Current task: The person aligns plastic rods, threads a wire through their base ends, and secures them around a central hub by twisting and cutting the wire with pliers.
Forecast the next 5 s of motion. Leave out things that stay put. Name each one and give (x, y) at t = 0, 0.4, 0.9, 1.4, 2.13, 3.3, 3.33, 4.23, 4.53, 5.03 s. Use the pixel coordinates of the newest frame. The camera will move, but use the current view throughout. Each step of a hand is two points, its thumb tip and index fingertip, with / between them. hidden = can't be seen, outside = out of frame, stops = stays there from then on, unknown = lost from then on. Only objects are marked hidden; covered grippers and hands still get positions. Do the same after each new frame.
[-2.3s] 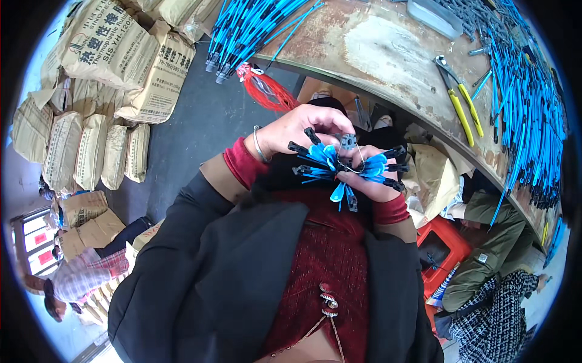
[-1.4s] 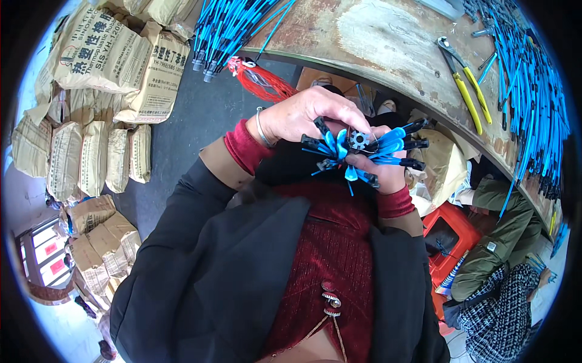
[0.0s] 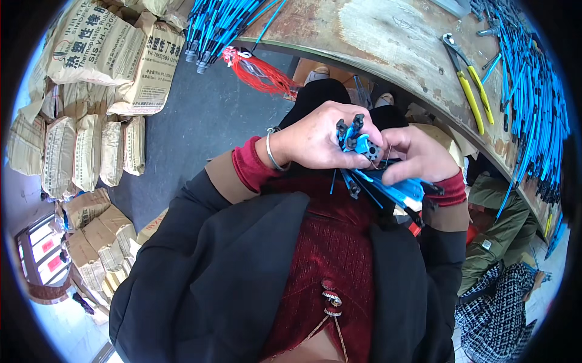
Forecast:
bundle of blue rods with gray hub: (373, 165) (370, 160) (377, 169) (379, 166) (375, 167) (360, 141) (360, 141) (358, 147) (358, 142) (360, 139)
left hand: (366, 166)/(381, 147) (364, 158)/(377, 140) (369, 168)/(388, 149) (371, 166)/(385, 138) (365, 155)/(410, 104) (361, 157)/(354, 128) (361, 158)/(354, 128) (361, 162)/(359, 136) (362, 158)/(361, 128) (365, 154)/(357, 127)
right hand: (378, 173)/(377, 163) (372, 163)/(383, 151) (375, 169)/(387, 153) (376, 174)/(389, 148) (362, 177)/(359, 139) (362, 158)/(376, 122) (360, 159)/(370, 125) (355, 159)/(359, 137) (360, 153)/(364, 134) (365, 153)/(363, 132)

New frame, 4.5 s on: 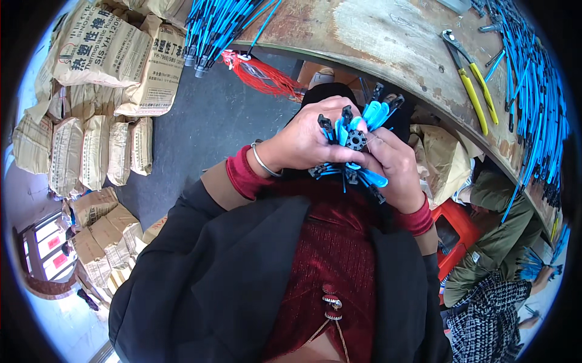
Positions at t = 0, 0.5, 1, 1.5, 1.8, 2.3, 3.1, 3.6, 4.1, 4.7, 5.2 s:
bundle of blue rods with gray hub: (356, 143) (357, 140) (358, 138) (377, 124) (385, 133) (376, 106) hidden hidden hidden (371, 129) (355, 146)
yellow-handled pliers: (468, 74) (468, 74) (468, 74) (468, 74) (468, 74) hidden hidden hidden hidden (462, 71) (499, 117)
left hand: (359, 159)/(358, 129) (362, 156)/(353, 128) (366, 147)/(359, 124) (375, 139)/(369, 121) (395, 148)/(377, 121) (383, 129)/(377, 109) (310, 94)/(306, 87) (321, 105)/(321, 89) (406, 148)/(412, 139) (371, 148)/(370, 135) (362, 167)/(362, 152)
right hand: (358, 154)/(362, 135) (363, 154)/(360, 133) (360, 149)/(362, 136) (384, 141)/(381, 117) (396, 137)/(393, 117) (394, 118)/(393, 114) (271, 89)/(269, 81) (229, 87)/(227, 81) (334, 31)/(332, 25) (466, 101)/(483, 81) (492, 90)/(509, 77)

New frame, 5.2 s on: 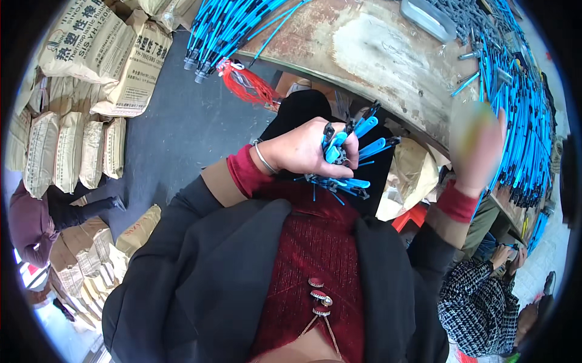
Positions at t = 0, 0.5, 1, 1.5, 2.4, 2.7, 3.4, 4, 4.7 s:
bundle of blue rods with gray hub: (344, 159) (359, 165) (359, 157) (362, 155) (353, 163) (355, 163) (352, 158) (357, 162) (359, 154)
yellow-handled pliers: (469, 136) (393, 189) (392, 183) (390, 178) (373, 195) (370, 202) (369, 201) (379, 198) (384, 192)
left hand: (350, 177)/(350, 164) (364, 188)/(372, 167) (360, 180)/(368, 156) (361, 178)/(368, 153) (347, 187)/(362, 169) (349, 186)/(363, 165) (346, 186)/(358, 165) (359, 187)/(359, 166) (358, 177)/(361, 160)
right hand: (465, 113)/(482, 101) (397, 194)/(410, 182) (398, 188)/(400, 181) (394, 183)/(400, 177) (375, 219)/(376, 188) (373, 237)/(355, 217) (369, 243)/(346, 215) (373, 209)/(372, 184) (389, 204)/(387, 186)

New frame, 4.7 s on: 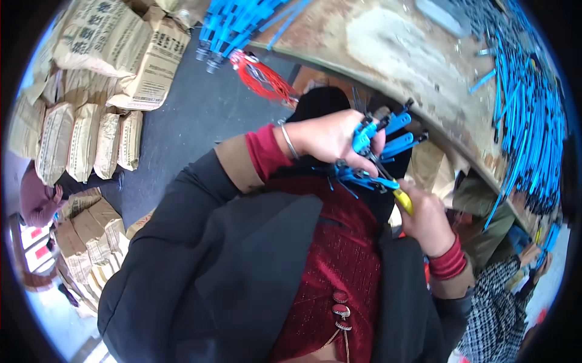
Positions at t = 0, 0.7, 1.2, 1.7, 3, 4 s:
bundle of blue rods with gray hub: (371, 151) outside outside hidden hidden hidden
yellow-handled pliers: (396, 191) (460, 140) (451, 90) (449, 81) (452, 88) (452, 88)
left hand: (369, 173)/(372, 156) outside outside (173, 31)/(183, 33) (181, 46)/(180, 36) (408, 72)/(414, 50)
right hand: (401, 203)/(400, 184) (454, 157)/(464, 140) (448, 112)/(465, 94) (442, 94)/(458, 76) (418, 131)/(426, 114) (532, 117)/(534, 116)

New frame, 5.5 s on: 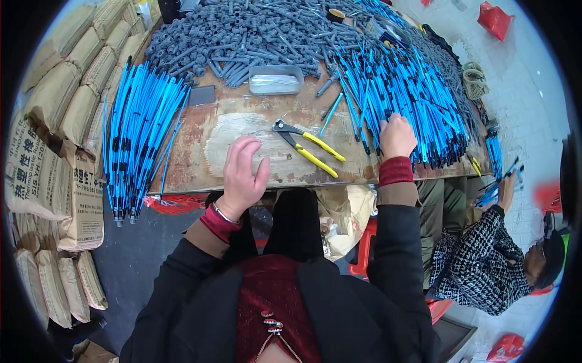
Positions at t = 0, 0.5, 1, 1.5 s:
blue folding rod with black joints: hidden (395, 84) (301, 155) (275, 155)
left hand: (264, 159)/(258, 143) (260, 148)/(254, 134) (287, 130)/(287, 113) (264, 149)/(272, 136)
right hand: (383, 121)/(394, 125) (394, 100)/(395, 103) (309, 161)/(305, 165) (358, 96)/(360, 95)

